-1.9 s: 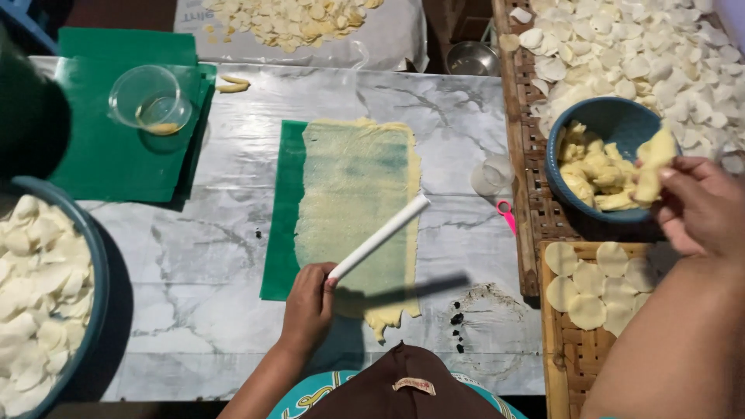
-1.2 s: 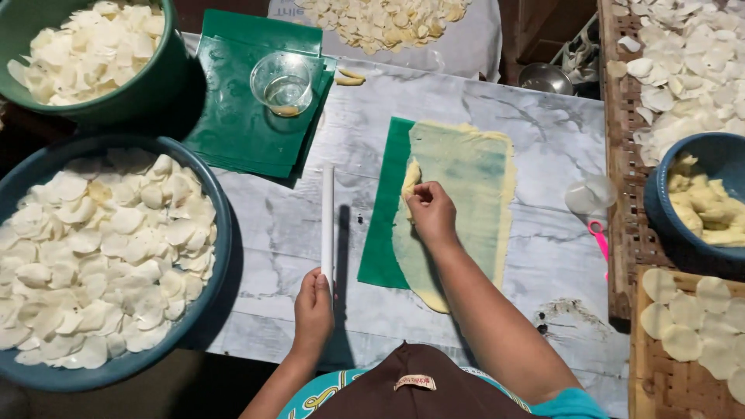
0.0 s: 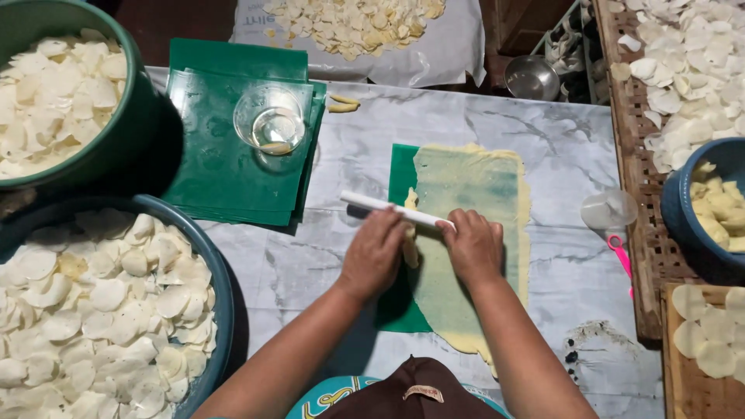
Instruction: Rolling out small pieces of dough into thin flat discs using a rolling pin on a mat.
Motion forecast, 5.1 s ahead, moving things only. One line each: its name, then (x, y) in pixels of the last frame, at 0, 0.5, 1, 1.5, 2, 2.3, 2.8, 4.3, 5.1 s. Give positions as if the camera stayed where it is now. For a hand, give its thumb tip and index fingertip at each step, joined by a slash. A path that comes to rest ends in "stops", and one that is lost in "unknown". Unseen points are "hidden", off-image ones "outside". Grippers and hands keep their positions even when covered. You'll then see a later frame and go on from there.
white rolling pin: (410, 214) (482, 177) (409, 220) (412, 237) (411, 240) (408, 232) (414, 239) (393, 243) (455, 212)
elongated piece of yellow dough: (410, 229) (406, 193) (401, 222) (401, 222) (401, 222) (401, 222) (401, 222) (401, 228) (399, 228)
left hand: (406, 239)/(410, 223) (441, 246)/(430, 206) (379, 195)/(368, 166) (381, 230)/(370, 199) (376, 216)/(366, 187) (375, 211)/(364, 182) (375, 216)/(372, 187) (407, 280)/(407, 260) (410, 267)/(409, 264)
right hand: (436, 225)/(453, 227) (515, 210)/(512, 213) (430, 216)/(442, 189) (439, 251)/(440, 228) (434, 231)/(447, 205) (429, 222)/(439, 196) (439, 255)/(435, 238) (439, 260)/(431, 243) (490, 256)/(492, 234)

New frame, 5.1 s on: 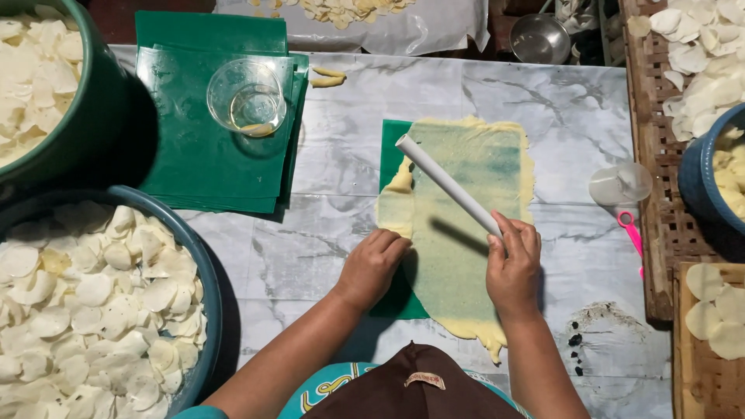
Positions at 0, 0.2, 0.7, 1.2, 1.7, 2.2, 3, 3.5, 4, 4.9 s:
white rolling pin: (454, 191) (425, 212) (405, 219) (414, 242) (415, 242) (420, 256) (414, 226) (419, 258) (410, 239) (413, 247)
left hand: (408, 250)/(406, 246) (404, 263)/(411, 255) (363, 186)/(353, 156) (360, 237)/(349, 203) (365, 218)/(355, 186) (367, 251)/(359, 217) (368, 197)/(358, 165) (348, 246)/(357, 234) (362, 212)/(351, 183) (362, 210)/(348, 181)
right hand: (492, 237)/(494, 214) (475, 245)/(469, 224) (423, 204)/(440, 180) (428, 254)/(440, 221) (426, 248)/(437, 216) (430, 276)/(438, 243) (431, 200)/(449, 170) (436, 269)/(433, 249) (421, 213)/(432, 183) (416, 231)/(435, 239)

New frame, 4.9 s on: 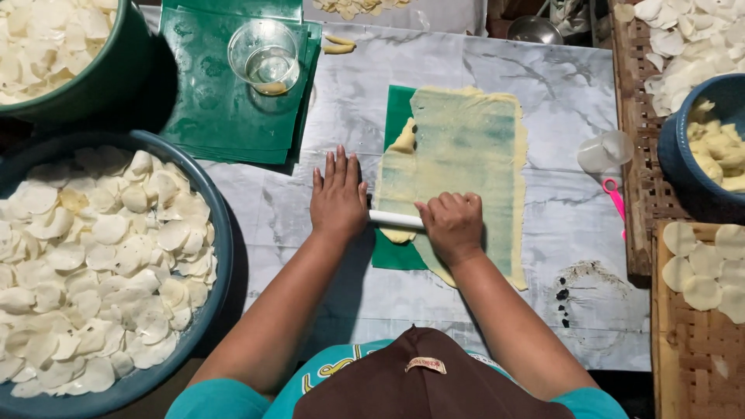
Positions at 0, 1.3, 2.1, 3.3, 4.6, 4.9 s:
white rolling pin: (412, 221) (410, 250) (415, 191) (406, 231) (417, 220) (419, 236)
left hand: (365, 184)/(353, 156) (367, 227)/(359, 194) (371, 178)/(365, 166) (367, 192)/(357, 161) (376, 210)/(380, 190) (369, 241)/(371, 226)
right hand: (416, 205)/(433, 215) (424, 244)/(437, 211) (441, 183)/(439, 164) (430, 198)/(439, 172) (444, 224)/(439, 206) (425, 252)/(423, 236)

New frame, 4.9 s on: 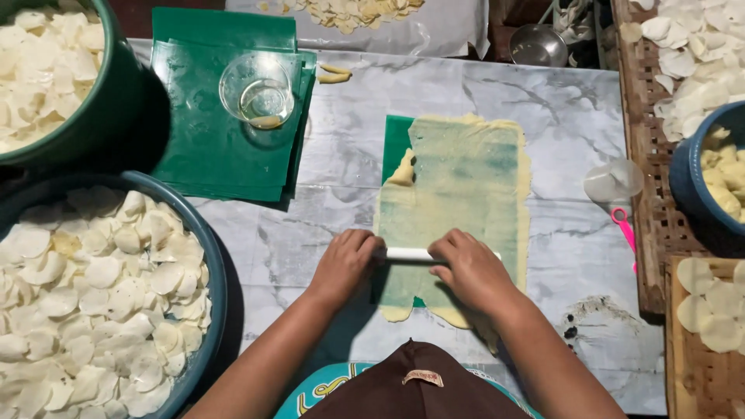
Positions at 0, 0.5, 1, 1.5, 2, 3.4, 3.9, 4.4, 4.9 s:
white rolling pin: (428, 255) (420, 169) (416, 178) (417, 180) (420, 184) (415, 235) (419, 246) (418, 269) (414, 289)
left hand: (377, 261)/(380, 246) (375, 171)/(383, 160) (371, 184)/(373, 167) (364, 174)/(379, 165) (376, 165)/(376, 159) (366, 220)/(356, 188) (375, 205)/(363, 174) (374, 228)/(357, 194) (369, 264)/(364, 228)
right hand: (435, 272)/(433, 255) (440, 154)/(451, 162) (433, 185)/(445, 177) (438, 194)/(441, 180) (456, 165)/(455, 171) (445, 224)/(460, 194) (447, 210)/(464, 180) (451, 233)/(472, 205) (445, 271)/(452, 237)

